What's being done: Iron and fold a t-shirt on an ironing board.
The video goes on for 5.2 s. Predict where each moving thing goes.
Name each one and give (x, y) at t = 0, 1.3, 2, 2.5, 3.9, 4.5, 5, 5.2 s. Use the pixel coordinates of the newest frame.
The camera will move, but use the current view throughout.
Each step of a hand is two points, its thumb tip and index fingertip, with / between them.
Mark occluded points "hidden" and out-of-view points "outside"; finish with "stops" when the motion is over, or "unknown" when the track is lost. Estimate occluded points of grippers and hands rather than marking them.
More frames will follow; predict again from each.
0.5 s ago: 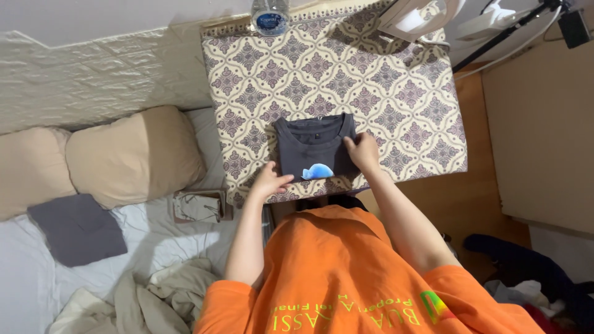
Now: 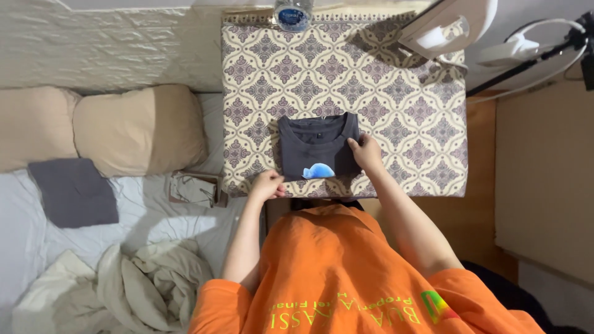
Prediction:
dark folded t-shirt with blue print: (318, 148) (206, 260) (188, 262) (189, 241) (204, 222) stops
crumpled cream duvet: (128, 290) (128, 290) (128, 290) (128, 290) (128, 290) (91, 325) (88, 329) (82, 330)
left hand: (286, 176)/(285, 180) (189, 284)/(181, 269) (171, 285)/(164, 271) (168, 260)/(170, 254) (191, 274)/(196, 271) (148, 307)/(152, 295) (142, 319)/(146, 311) (129, 313)/(134, 307)
right hand: (349, 139)/(360, 139) (217, 243)/(213, 232) (196, 243)/(199, 247) (198, 226)/(200, 229) (185, 225)/(187, 223) (161, 238)/(164, 251) (124, 255)/(123, 268) (118, 261)/(118, 271)

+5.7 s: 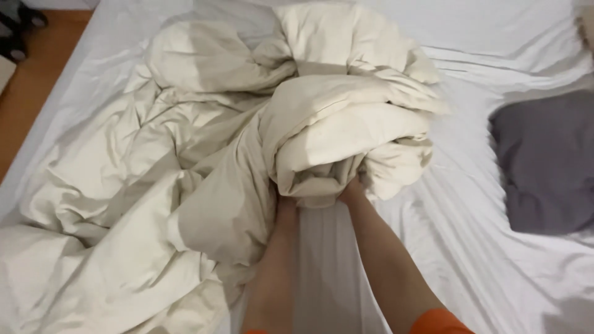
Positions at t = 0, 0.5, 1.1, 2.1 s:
crumpled cream duvet: (232, 167) (219, 213) stops
left hand: (290, 207)/(289, 201) (339, 264)/(330, 252) outside (558, 296)/(545, 287)
right hand: (351, 166)/(334, 166) (378, 247)/(373, 251) outside outside

